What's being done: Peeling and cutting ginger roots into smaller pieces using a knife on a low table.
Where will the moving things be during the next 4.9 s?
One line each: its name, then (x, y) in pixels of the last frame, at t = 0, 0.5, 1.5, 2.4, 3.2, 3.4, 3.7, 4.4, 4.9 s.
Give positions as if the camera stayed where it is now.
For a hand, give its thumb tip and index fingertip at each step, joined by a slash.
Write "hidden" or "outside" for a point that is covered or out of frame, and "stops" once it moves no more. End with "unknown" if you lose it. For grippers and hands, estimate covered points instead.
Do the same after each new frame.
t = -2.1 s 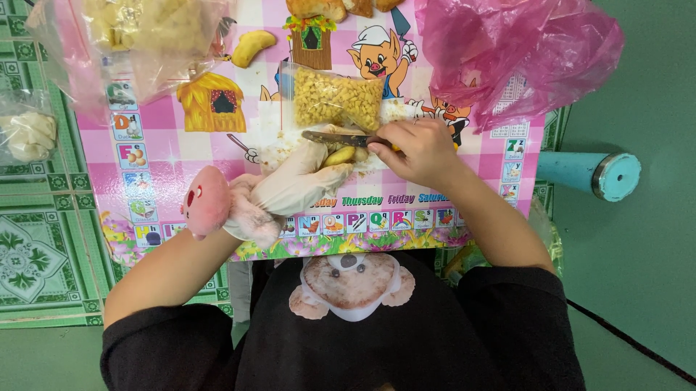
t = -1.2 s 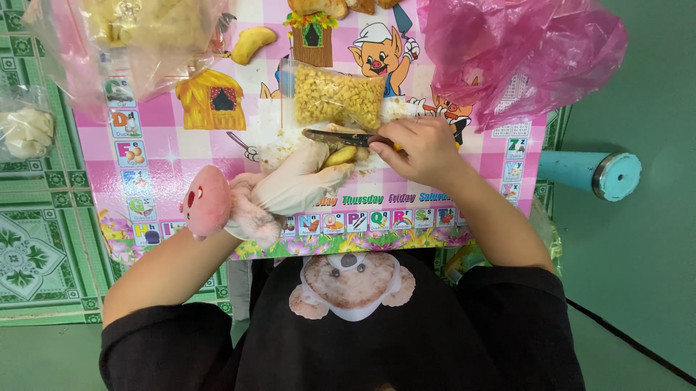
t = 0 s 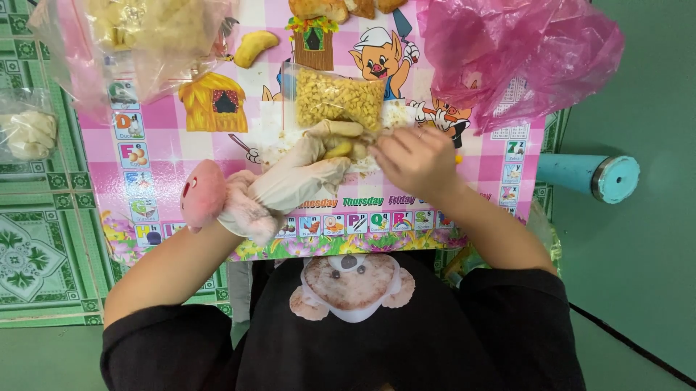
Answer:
small knife with yellow handle: (372, 140) (364, 157) (361, 163) (366, 161) (362, 165) (367, 155) (366, 153) (365, 153) (363, 158)
right hand: (370, 148)/(377, 147) (369, 155)/(376, 154) (364, 160)/(372, 164) stops

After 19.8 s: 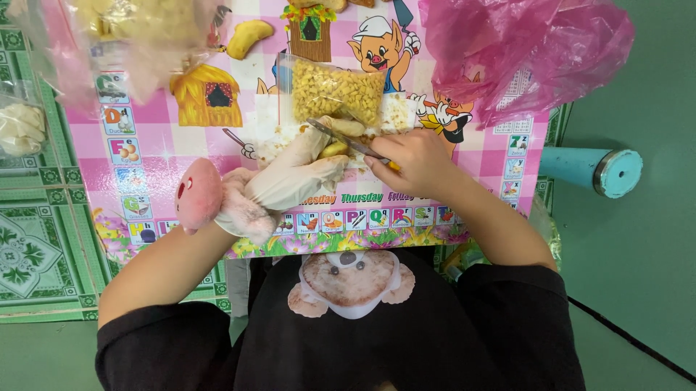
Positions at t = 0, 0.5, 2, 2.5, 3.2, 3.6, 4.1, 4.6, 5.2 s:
small knife with yellow handle: (360, 148) (359, 147) (362, 161) (365, 152) (364, 160) (360, 166) (363, 156) (361, 161) (362, 162)

